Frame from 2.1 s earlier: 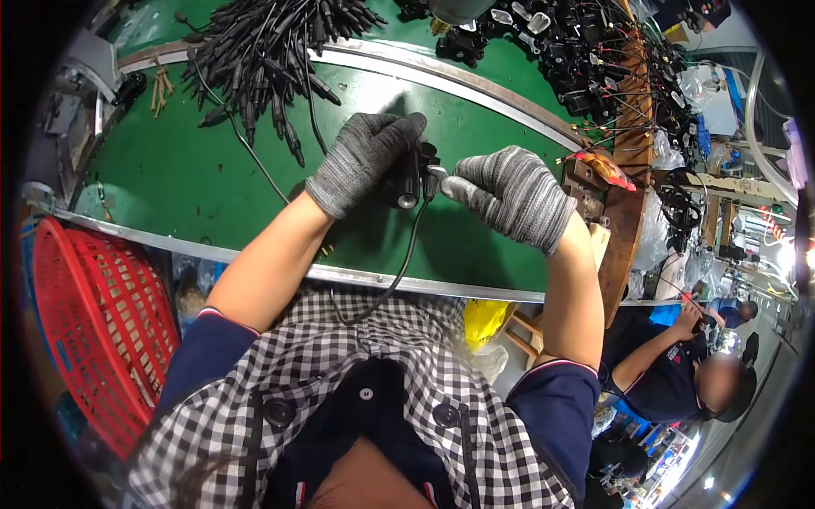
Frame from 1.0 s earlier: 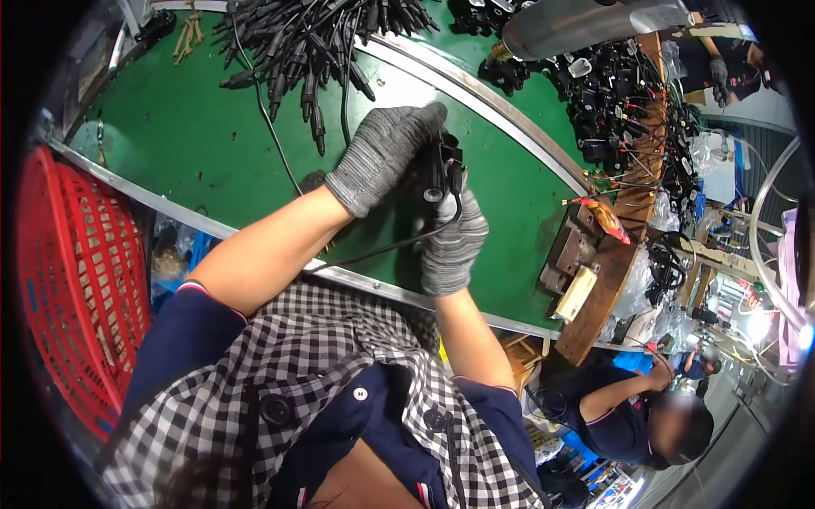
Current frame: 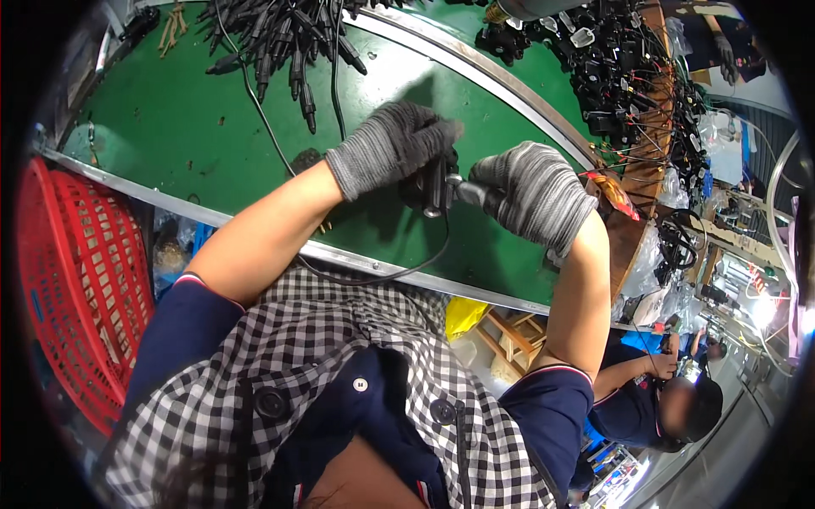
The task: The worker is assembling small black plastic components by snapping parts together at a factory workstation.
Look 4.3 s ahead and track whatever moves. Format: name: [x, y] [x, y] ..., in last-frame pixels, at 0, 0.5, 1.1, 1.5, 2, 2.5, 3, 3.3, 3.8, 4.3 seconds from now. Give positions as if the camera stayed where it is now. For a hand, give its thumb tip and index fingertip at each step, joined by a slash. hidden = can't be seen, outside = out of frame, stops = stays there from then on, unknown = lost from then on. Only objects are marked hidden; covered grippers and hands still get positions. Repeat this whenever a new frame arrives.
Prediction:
black plastic housing with cable: [433, 182] [430, 134] [438, 140] [431, 124] [440, 156] [437, 182] [435, 130] [438, 150] [434, 175] [446, 179]
small metal wrench: [469, 192] [460, 170] [471, 148] [480, 162] [491, 178] [476, 190] [446, 167] [488, 189] [475, 195] [476, 187]
left hand: [461, 132]/[443, 158] [430, 84]/[440, 107] [442, 100]/[451, 126] [424, 79]/[438, 102] [447, 96]/[452, 116] [461, 132]/[448, 151] [425, 82]/[433, 102] [449, 91]/[453, 114] [461, 125]/[448, 148] [464, 130]/[446, 151]
right hand: [466, 190]/[491, 189] [468, 173]/[465, 186] [476, 163]/[495, 175] [444, 143]/[439, 166] [500, 196]/[506, 187] [483, 187]/[487, 177] [447, 166]/[440, 167] [499, 197]/[508, 195] [484, 191]/[497, 185] [479, 193]/[488, 189]

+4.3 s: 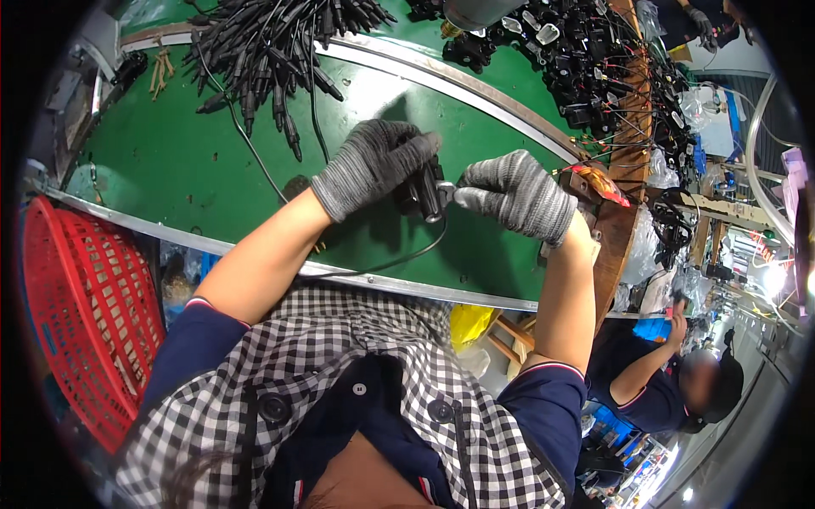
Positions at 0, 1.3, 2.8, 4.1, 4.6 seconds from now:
black plastic housing with cable: [427, 188] [425, 168] hidden hidden hidden
small metal wrench: [456, 192] [449, 211] hidden hidden hidden
black plastic housing: hidden hidden hidden [391, 213] [413, 171]
left hand: [436, 139]/[424, 162] [418, 113]/[419, 113] [425, 163]/[423, 153] [380, 170]/[448, 201] [404, 124]/[464, 146]
right hand: [459, 198]/[468, 193] [423, 217]/[418, 237] [459, 41]/[483, 33] [329, 100]/[341, 88] [517, 198]/[532, 185]

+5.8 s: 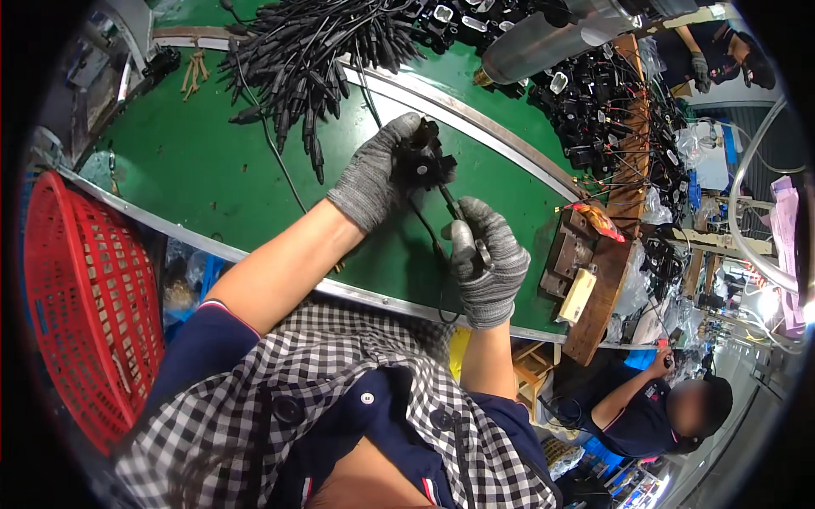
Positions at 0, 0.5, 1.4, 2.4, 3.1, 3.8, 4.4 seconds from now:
small metal wrench: [481, 255] [469, 222] [531, 248] [464, 242] [463, 279] [477, 269] [557, 232]
black plastic housing: [423, 158] [432, 155] [437, 197] [442, 210] [443, 232] [454, 211] [390, 140]
black cable with connector and colored wires: [452, 206] [454, 191] [475, 219] hidden [483, 264] [481, 235] [367, 278]
left hand: [411, 120]/[429, 129] [425, 118]/[451, 114] [442, 147]/[465, 166] [458, 166]/[453, 188] [446, 198]/[466, 188] [457, 157]/[470, 184] [396, 112]/[452, 129]
right hand: [454, 226]/[465, 201] [453, 199]/[461, 172] [499, 227]/[498, 211] [457, 219]/[471, 219] [464, 206]/[470, 234] [493, 196]/[474, 208] [524, 226]/[520, 216]

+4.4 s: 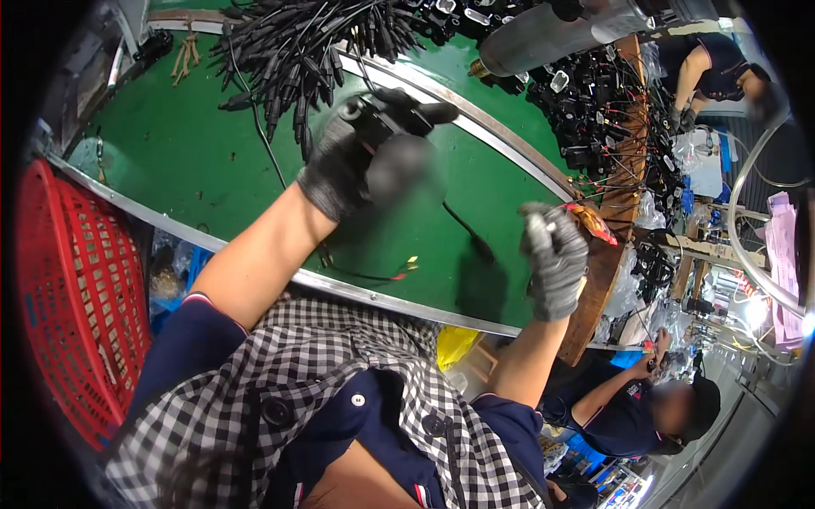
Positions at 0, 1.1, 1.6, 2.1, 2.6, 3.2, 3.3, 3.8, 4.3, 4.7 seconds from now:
small metal wrench: [553, 233] hidden hidden hidden hidden [534, 234] [528, 235] [521, 249] [509, 255] [507, 257]
black plastic housing: [386, 131] [441, 215] [433, 220] [433, 211] [440, 201] [478, 207] [474, 205] [470, 206] [462, 209] [465, 211]
black cable with connector and colored wires: [357, 274] [442, 314] [460, 302] [478, 267] [478, 276] [502, 290] [497, 294] [480, 300] [477, 315] [474, 313]
left hand: [395, 102]/[452, 123] [444, 191]/[462, 175] [445, 194]/[462, 178] [456, 164]/[463, 189] [446, 172]/[464, 163] [469, 205]/[488, 172] [466, 217]/[490, 170] [462, 222]/[491, 156] [459, 222]/[483, 157] [460, 228]/[482, 163]
right hand: [519, 224]/[516, 214] [455, 222]/[463, 229] [452, 213]/[459, 230] [478, 201]/[461, 219] [478, 221]/[485, 226] [508, 218]/[513, 215] [501, 220]/[507, 215] [485, 224]/[502, 216] [472, 232]/[492, 228] [480, 226]/[498, 230]

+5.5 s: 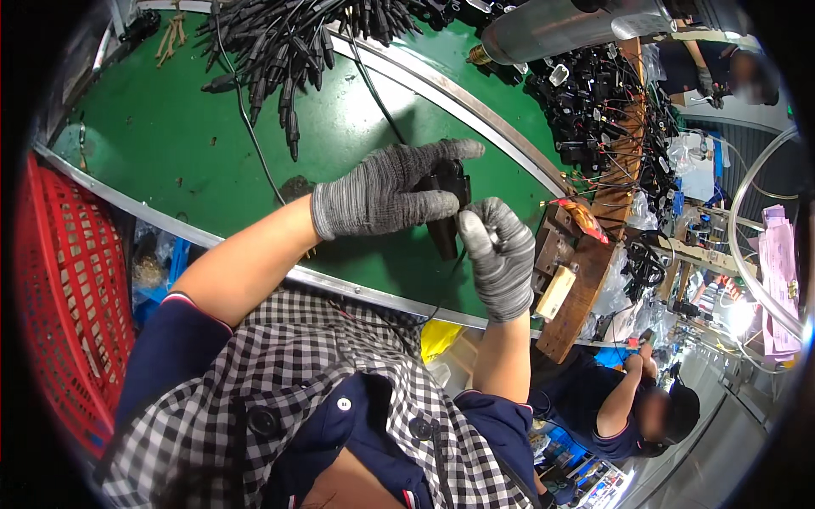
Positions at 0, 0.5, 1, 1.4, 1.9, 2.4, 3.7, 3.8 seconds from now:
small metal wrench: [492, 235] [472, 220] [474, 222] [469, 210] [473, 208] hidden hidden hidden
black plastic housing: [446, 201] [436, 205] [433, 205] [428, 198] [428, 194] [428, 193] [430, 201] [430, 201]
black cable with connector and colored wires: [455, 270] [441, 277] [445, 273] [438, 284] [435, 289] [449, 276] [427, 299] [428, 300]
left hand: [450, 206]/[472, 149] [444, 183]/[458, 161] [446, 154]/[449, 152] [443, 148]/[448, 148] [441, 141]/[449, 138] [440, 139]/[442, 139] [440, 161]/[449, 149] [444, 158]/[451, 150]
right hand: [456, 221]/[468, 228] [446, 207]/[462, 218] [447, 196]/[462, 211] [448, 187]/[458, 207] [451, 181]/[462, 201] [451, 187]/[458, 209] [443, 192]/[451, 201] [442, 191]/[447, 198]

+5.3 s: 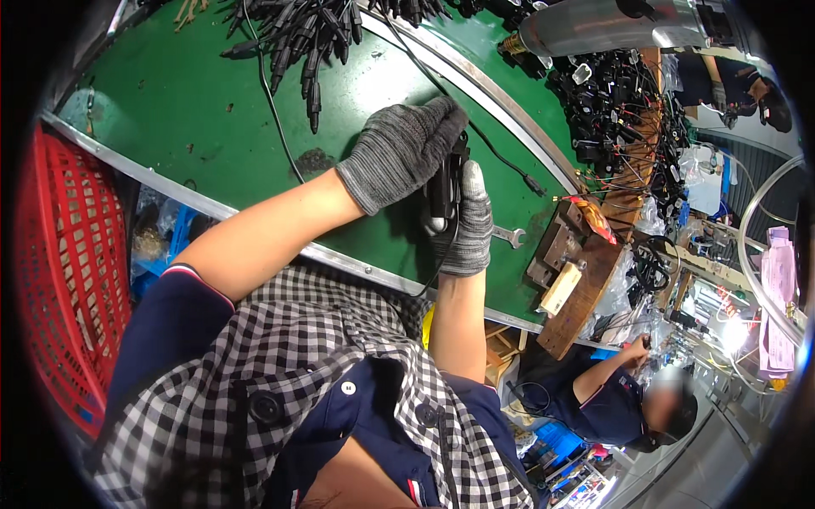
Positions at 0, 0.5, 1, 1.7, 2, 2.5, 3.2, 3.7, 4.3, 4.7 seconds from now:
black plastic housing: [443, 182] [440, 180] [444, 178] [439, 177] [439, 164] [436, 176] [440, 174] [437, 176] [443, 171] [436, 177]
black cable with connector and colored wires: [450, 244] [449, 243] [453, 242] [451, 245] [450, 238] [445, 211] [443, 224] [445, 229] [454, 236] [440, 239]
left hand: [441, 143]/[461, 112] [449, 135]/[464, 98] [451, 127]/[464, 92] [455, 107]/[456, 97] [455, 100]/[452, 92] [457, 103]/[461, 94] [447, 124]/[460, 95] [450, 121]/[459, 92] [454, 102]/[457, 89] [447, 107]/[457, 92]
right hand: [476, 162]/[443, 184] [465, 164]/[440, 181] [468, 161]/[444, 189] [469, 163]/[436, 179] [491, 168]/[467, 179] [471, 163]/[434, 183] [461, 165]/[443, 180] [462, 165]/[440, 181] [484, 162]/[452, 170] [479, 156]/[442, 172]

